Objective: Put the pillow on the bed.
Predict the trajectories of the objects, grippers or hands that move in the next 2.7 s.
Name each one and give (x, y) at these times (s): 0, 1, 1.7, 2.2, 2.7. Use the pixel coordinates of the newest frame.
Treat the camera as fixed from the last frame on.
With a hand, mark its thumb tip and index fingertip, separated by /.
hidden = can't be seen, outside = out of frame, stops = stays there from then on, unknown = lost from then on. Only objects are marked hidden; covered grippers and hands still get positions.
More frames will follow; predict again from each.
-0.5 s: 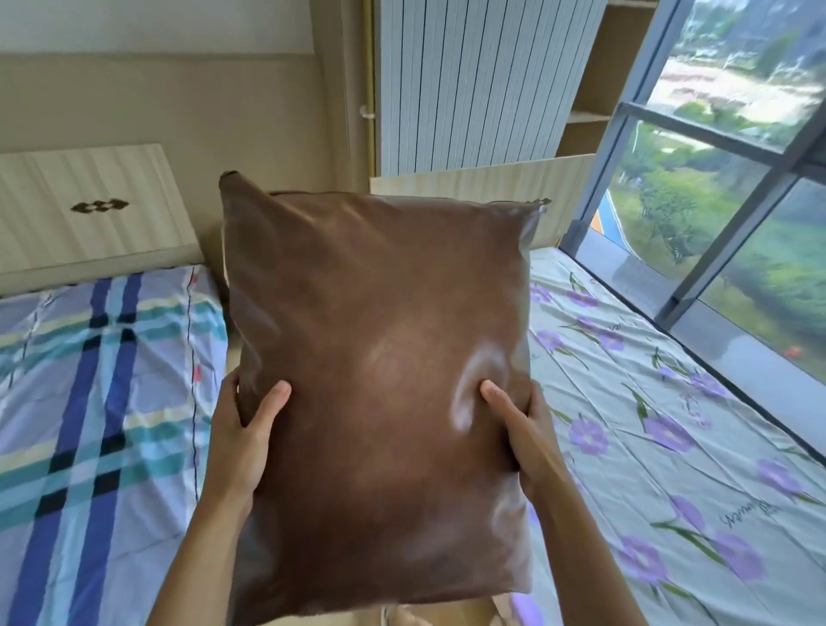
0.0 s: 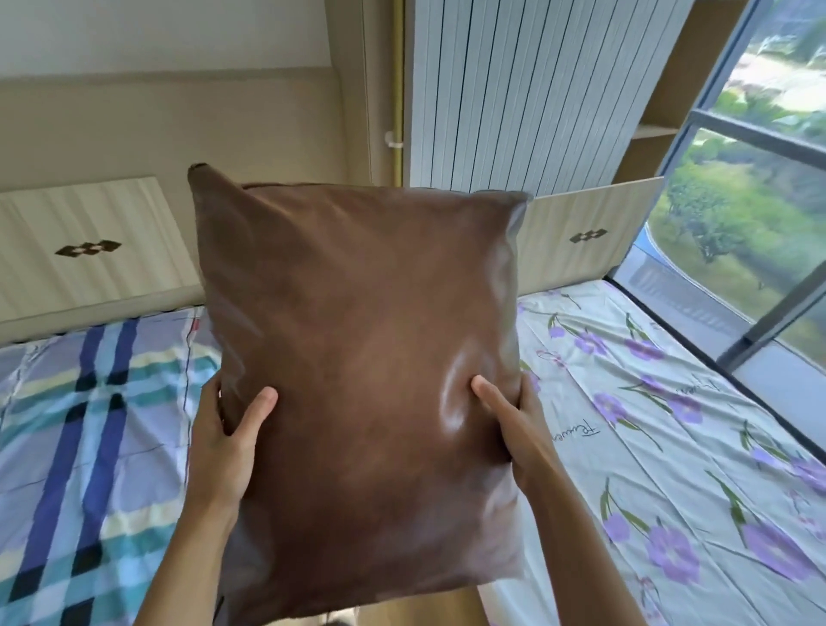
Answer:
brown leather pillow: (368, 394) (515, 272) (522, 311) (541, 309) (537, 316)
left hand: (270, 387)/(251, 361) (489, 228)/(490, 222) (518, 280)/(516, 282) (543, 278)/(537, 281) (527, 315)/(535, 296)
right hand: (472, 383)/(486, 367) (562, 293)/(572, 318) (555, 318)/(560, 340) (564, 314)/(571, 327) (535, 325)/(568, 332)

